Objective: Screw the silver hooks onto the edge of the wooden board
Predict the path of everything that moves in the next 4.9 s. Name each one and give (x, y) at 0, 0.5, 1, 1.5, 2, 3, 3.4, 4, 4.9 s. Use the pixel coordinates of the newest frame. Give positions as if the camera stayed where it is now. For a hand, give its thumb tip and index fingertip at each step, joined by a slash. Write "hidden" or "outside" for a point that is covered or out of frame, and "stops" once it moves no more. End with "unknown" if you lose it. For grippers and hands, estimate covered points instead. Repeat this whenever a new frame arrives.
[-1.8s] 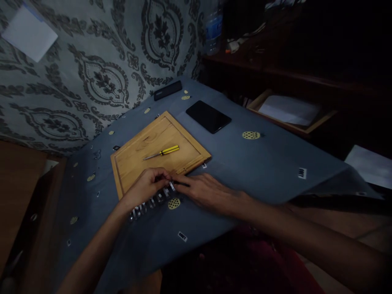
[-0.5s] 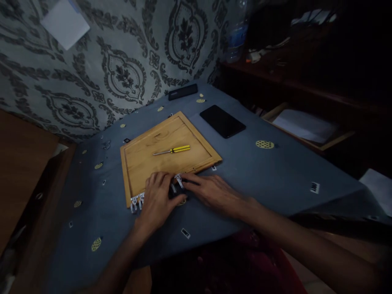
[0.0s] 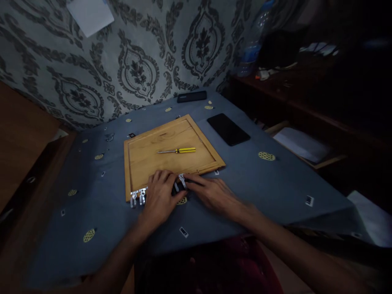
yellow and black screwdriver: (179, 151) (179, 151) (179, 151) (182, 149) (180, 146) (181, 154) (179, 157) (177, 159) (182, 161)
right hand: (194, 188)/(181, 185) (194, 188)/(180, 185) (194, 159)/(183, 154) (190, 148)/(188, 148) (171, 135)/(172, 134) (174, 154)/(189, 160) (172, 156)/(187, 162) (170, 159)/(183, 163) (174, 164)/(184, 166)

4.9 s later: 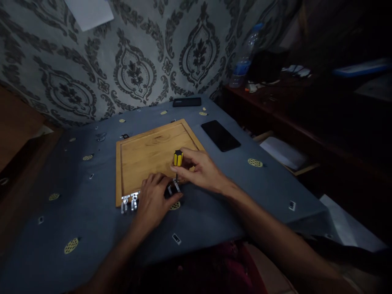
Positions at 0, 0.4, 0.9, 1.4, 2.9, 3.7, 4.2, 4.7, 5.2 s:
yellow and black screwdriver: (177, 164) (176, 164) (172, 169) (177, 161) (181, 163) (180, 162) (178, 166) (178, 167) (185, 160)
right hand: (170, 168)/(180, 169) (171, 169)/(174, 168) (166, 176)/(169, 169) (170, 165)/(177, 164) (169, 170)/(180, 165) (168, 169)/(182, 164) (170, 172)/(173, 165) (171, 171)/(174, 166) (174, 158)/(188, 156)

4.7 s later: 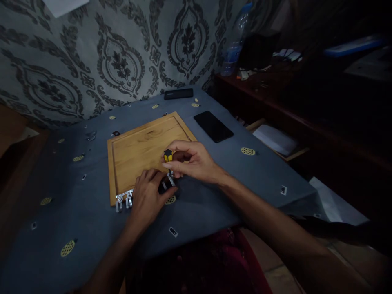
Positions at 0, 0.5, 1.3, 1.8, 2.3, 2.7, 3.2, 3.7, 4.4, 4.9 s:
yellow and black screwdriver: (168, 161) (174, 153) (169, 157) (163, 160) (171, 148) (173, 154) (171, 156) (173, 155) (171, 159) (166, 166)
right hand: (161, 166)/(165, 160) (162, 153)/(178, 149) (163, 157)/(160, 149) (154, 165)/(157, 157) (157, 147)/(173, 146) (160, 153)/(176, 152) (160, 156)/(174, 154) (162, 157)/(174, 154) (162, 163)/(171, 160) (161, 171)/(159, 164)

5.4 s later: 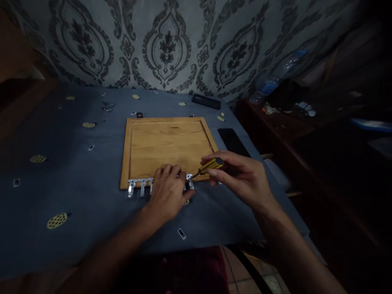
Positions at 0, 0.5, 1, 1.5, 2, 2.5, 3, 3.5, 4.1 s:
yellow and black screwdriver: (208, 167) (228, 165) (221, 169) (216, 170) (212, 170) (224, 164) (215, 169) (213, 170) (219, 168)
right hand: (204, 169)/(202, 161) (226, 159)/(235, 160) (218, 164)/(223, 164) (211, 168)/(215, 161) (209, 169)/(211, 162) (224, 157)/(230, 164) (211, 164)/(219, 168) (207, 167)/(212, 164) (218, 162)/(223, 169)

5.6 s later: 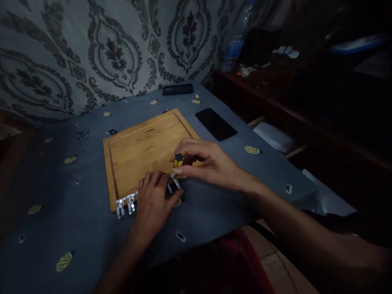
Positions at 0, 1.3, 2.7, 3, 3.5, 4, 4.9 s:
yellow and black screwdriver: (178, 163) (188, 155) (178, 163) (182, 163) (190, 156) (186, 160) (195, 154)
right hand: (169, 172)/(177, 167) (180, 158)/(191, 160) (171, 170)/(181, 172) (175, 167)/(190, 168) (179, 160)/(193, 163) (177, 166)/(192, 166) (184, 157)/(200, 160)

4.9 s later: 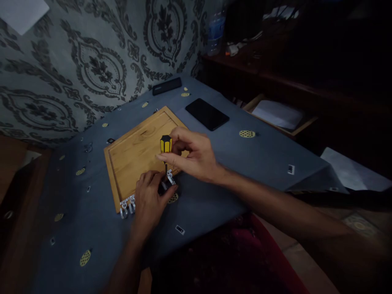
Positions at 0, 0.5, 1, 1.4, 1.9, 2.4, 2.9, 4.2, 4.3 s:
yellow and black screwdriver: (166, 151) (162, 157) (161, 160) (160, 165) (164, 157) (162, 160) (161, 162) (158, 167) (160, 164)
right hand: (155, 157)/(173, 156) (155, 160)/(170, 159) (155, 167)/(165, 164) (151, 171)/(169, 166) (154, 161)/(172, 159) (151, 164)/(169, 162) (152, 169)/(160, 163) (147, 169)/(166, 167) (148, 166)/(167, 165)

